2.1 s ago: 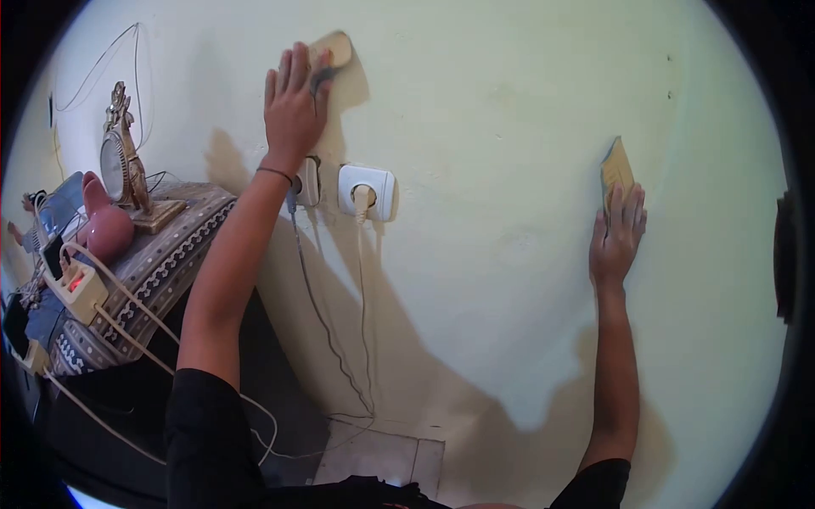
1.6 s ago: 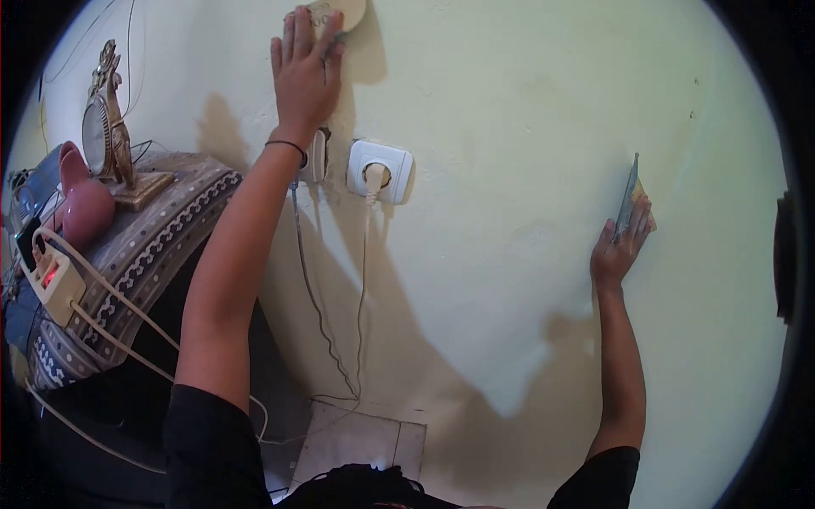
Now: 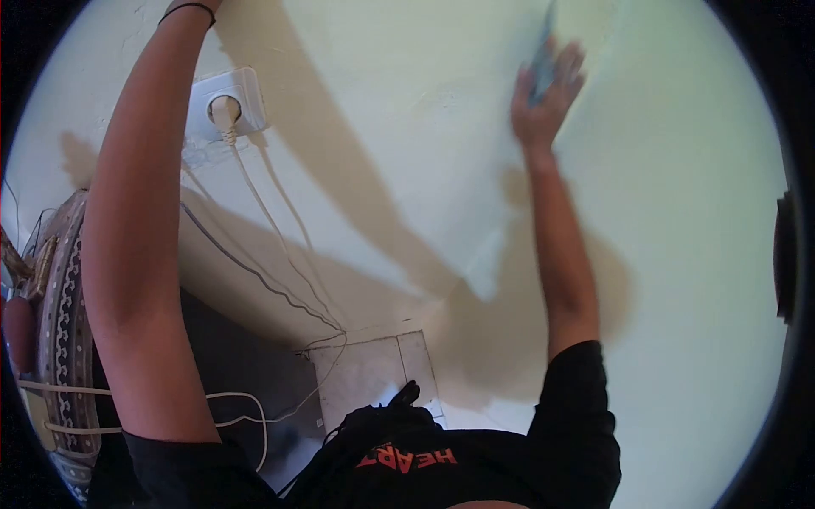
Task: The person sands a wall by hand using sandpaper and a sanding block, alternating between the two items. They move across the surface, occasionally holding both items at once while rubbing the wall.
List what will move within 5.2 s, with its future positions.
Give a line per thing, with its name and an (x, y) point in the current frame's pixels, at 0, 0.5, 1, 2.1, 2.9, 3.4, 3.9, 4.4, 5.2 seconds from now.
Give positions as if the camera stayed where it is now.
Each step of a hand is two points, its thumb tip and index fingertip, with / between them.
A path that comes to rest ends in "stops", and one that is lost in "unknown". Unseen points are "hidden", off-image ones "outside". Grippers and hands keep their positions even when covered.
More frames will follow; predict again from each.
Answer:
larger torn sandpaper sheet, grey with printed tan back: hidden (498, 200) hidden hidden hidden hidden hidden (520, 152) (468, 281)
smaller curled sandpaper piece, grey with tan back: hidden hidden hidden hidden hidden hidden hidden (419, 47) (441, 266)

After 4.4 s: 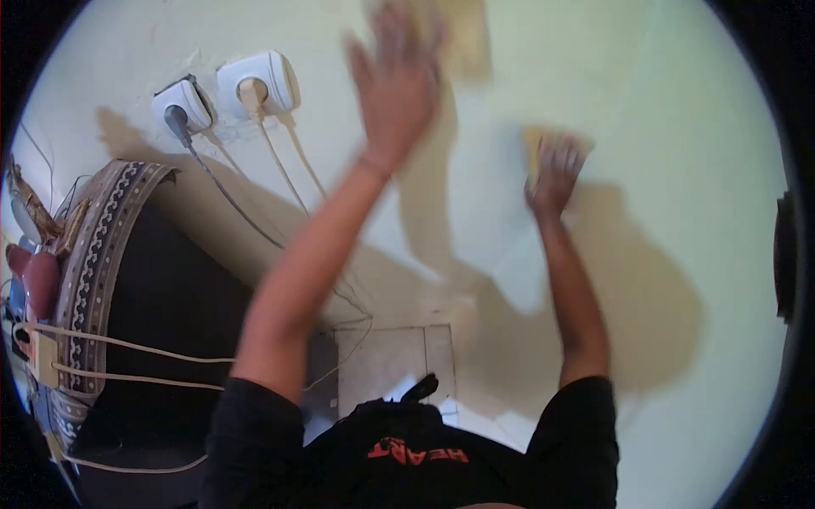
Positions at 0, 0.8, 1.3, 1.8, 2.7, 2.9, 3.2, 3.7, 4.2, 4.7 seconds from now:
larger torn sandpaper sheet, grey with printed tan back: (556, 150) (495, 280) (468, 303) (493, 299) (555, 41) (546, 34) stops
smaller curled sandpaper piece, grey with tan back: (448, 36) (463, 260) (460, 347) (487, 306) (533, 227) (570, 183) (632, 88) (566, 178) (571, 162) (619, 85)
left hand: (413, 79)/(419, 42) (474, 274)/(477, 274) (459, 304)/(473, 305) (494, 300)/(500, 296) (511, 45)/(577, 27) (509, 42)/(569, 22) (507, 39)/(566, 20) (505, 39)/(560, 20) (503, 44)/(561, 21) (515, 43)/(562, 18)
right hand: (534, 166)/(542, 138) (500, 297)/(495, 294) (474, 318)/(467, 313) (515, 324)/(497, 295) (508, 227)/(524, 210) (539, 165)/(562, 149) (607, 62)/(633, 44) (536, 170)/(557, 151) (543, 165)/(566, 143) (584, 79)/(616, 59)

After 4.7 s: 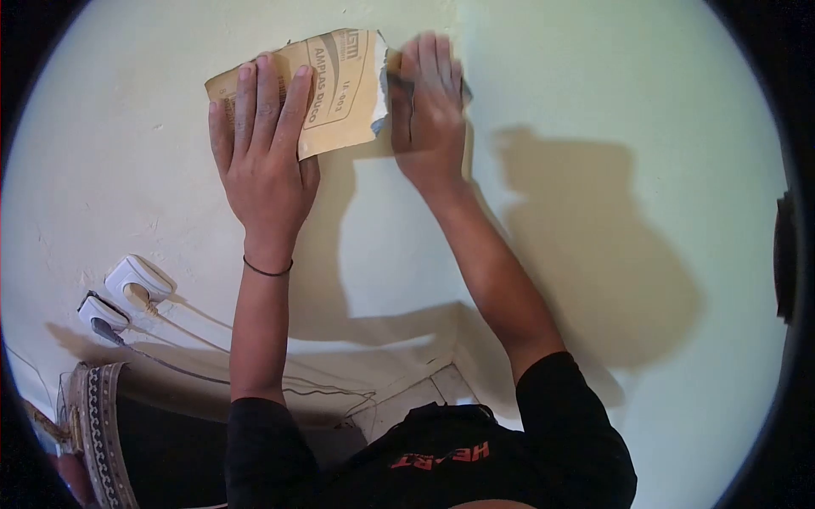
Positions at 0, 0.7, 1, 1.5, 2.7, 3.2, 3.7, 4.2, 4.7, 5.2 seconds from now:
larger torn sandpaper sheet, grey with printed tan back: (303, 95) (289, 86) (284, 90) (276, 85) (257, 99) (257, 96) (244, 94) (258, 105) (264, 102) (425, 334)
smaller curled sandpaper piece, grey with tan back: (429, 79) (421, 48) (435, 137) (439, 191) (445, 279) (398, 259) (415, 215) (408, 80) (419, 104) (480, 385)
left hand: (287, 127)/(308, 67) (280, 132)/(302, 70) (297, 111)/(292, 73) (295, 112)/(285, 81) (305, 113)/(273, 94) (314, 120)/(282, 97) (301, 119)/(273, 104) (270, 123)/(261, 85) (278, 123)/(266, 91) (413, 352)/(414, 337)
right hand: (390, 101)/(409, 54) (387, 66)/(402, 22) (417, 166)/(422, 131) (422, 191)/(426, 163) (425, 291)/(429, 277) (392, 279)/(393, 259) (395, 239)/(405, 210) (374, 97)/(381, 62) (398, 140)/(408, 100) (477, 383)/(475, 378)

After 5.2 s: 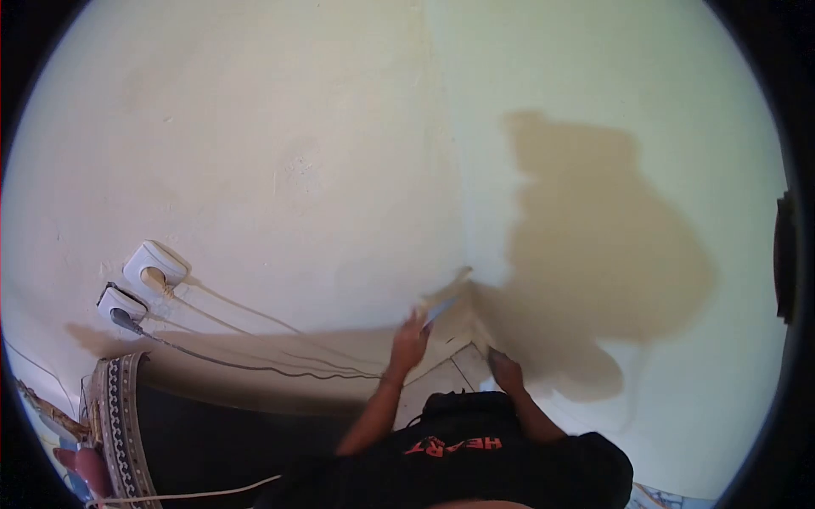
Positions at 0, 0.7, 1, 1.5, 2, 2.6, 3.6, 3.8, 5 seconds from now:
larger torn sandpaper sheet, grey with printed tan back: (439, 309) (418, 382) (420, 412) (413, 396) (407, 382) (419, 360) (480, 399) (486, 420) (482, 413)
smaller curled sandpaper piece, grey with tan back: (498, 361) (447, 384) (446, 420) (425, 436) (421, 421) (426, 401) (453, 313) (458, 314) (472, 319)
left hand: (428, 327)/(429, 312) (405, 377)/(419, 386) (406, 407)/(417, 409) (414, 427)/(400, 398) (406, 408)/(410, 391) (418, 395)/(444, 392) (463, 325)/(443, 302) (469, 334)/(450, 310) (476, 322)/(468, 298)
right hand: (495, 359)/(493, 354) (449, 365)/(434, 368) (444, 402)/(431, 404) (425, 412)/(426, 421) (423, 393)/(426, 397) (429, 381)/(432, 383) (485, 434)/(526, 431) (490, 451)/(527, 455) (490, 447)/(514, 452)

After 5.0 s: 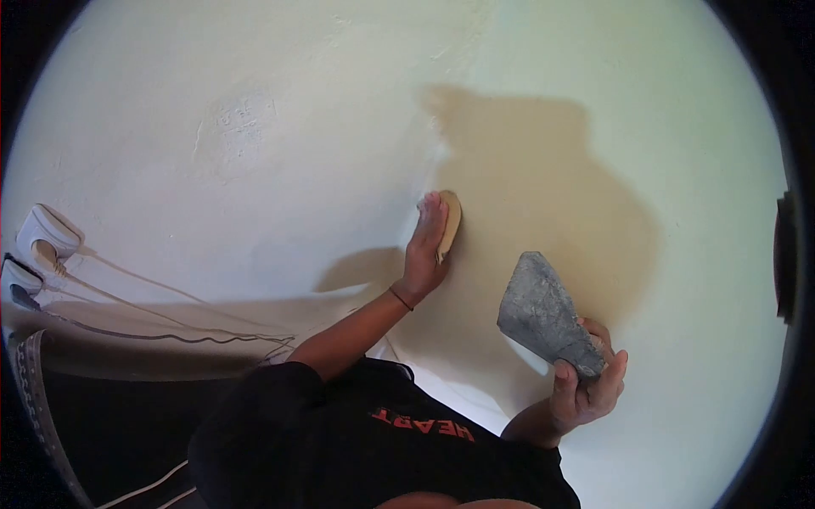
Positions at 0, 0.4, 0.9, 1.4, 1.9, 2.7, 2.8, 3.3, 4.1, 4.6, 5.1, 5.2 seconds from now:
larger torn sandpaper sheet, grey with printed tan back: (546, 314) (549, 316) (541, 319) (523, 316) (520, 313) (518, 310) (514, 310) (517, 317) (521, 312) (528, 319) stops
smaller curled sandpaper piece, grey with tan back: (446, 223) (505, 140) (513, 107) (479, 131) (478, 114) (461, 159) (469, 144) (457, 191) (509, 47) outside outside outside
left hand: (446, 229)/(447, 193) (491, 168)/(506, 119) (508, 148)/(527, 94) (471, 156)/(475, 116) (466, 141)/(483, 95) (461, 163)/(464, 121) (468, 152)/(471, 106) (463, 197)/(463, 156) (510, 89)/(518, 33) (563, 40)/outside unknown
right hand: (556, 365)/(626, 346) (559, 365)/(627, 347) (558, 364)/(609, 349) (534, 356)/(580, 336) (533, 356)/(586, 335) (535, 356)/(586, 337) (536, 358)/(589, 341) (535, 359)/(590, 345) (540, 357)/(584, 336) (542, 360)/(591, 347) (532, 370)/(591, 346) (533, 367)/(592, 346)

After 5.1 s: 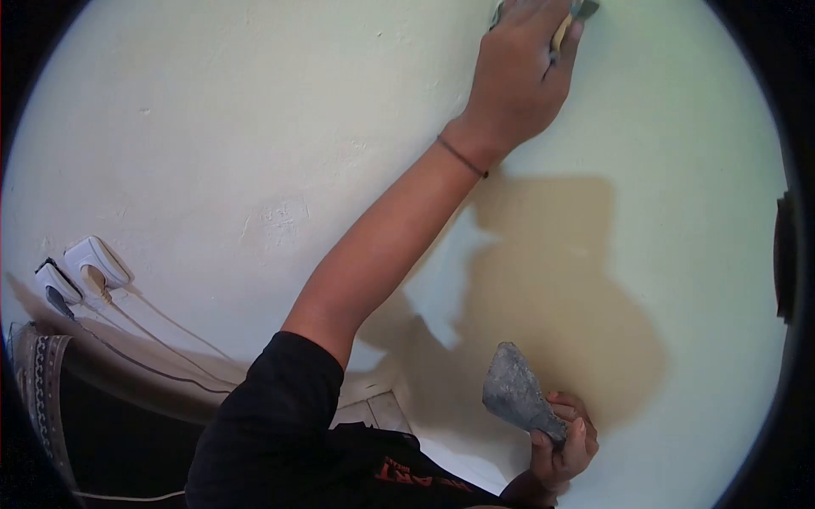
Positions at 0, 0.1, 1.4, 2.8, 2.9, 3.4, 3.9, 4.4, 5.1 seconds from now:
larger torn sandpaper sheet, grey with printed tan back: (517, 391) (517, 390) (463, 416) (431, 419) (404, 400) (521, 343) (506, 329) (423, 222) (559, 379)
smaller curled sandpaper piece, grey with tan back: (564, 18) (564, 16) (408, 401) (560, 410) (621, 404) (645, 397) (646, 466) (652, 454) (646, 469)
left hand: (569, 38)/outside (578, 29)/outside (407, 403)/(411, 398) (417, 414)/(434, 399) (410, 404)/(419, 383) (559, 352)/(548, 318) (515, 334)/(505, 296) (433, 239)/(419, 215) (584, 392)/(592, 363)
right hand: (525, 442)/(582, 413) (527, 439)/(585, 413) (486, 423)/(504, 394) (575, 418)/(592, 389) (627, 422)/(662, 397) (644, 420)/(651, 400) (637, 487)/(651, 476) (646, 478)/(657, 464) (628, 483)/(634, 479)

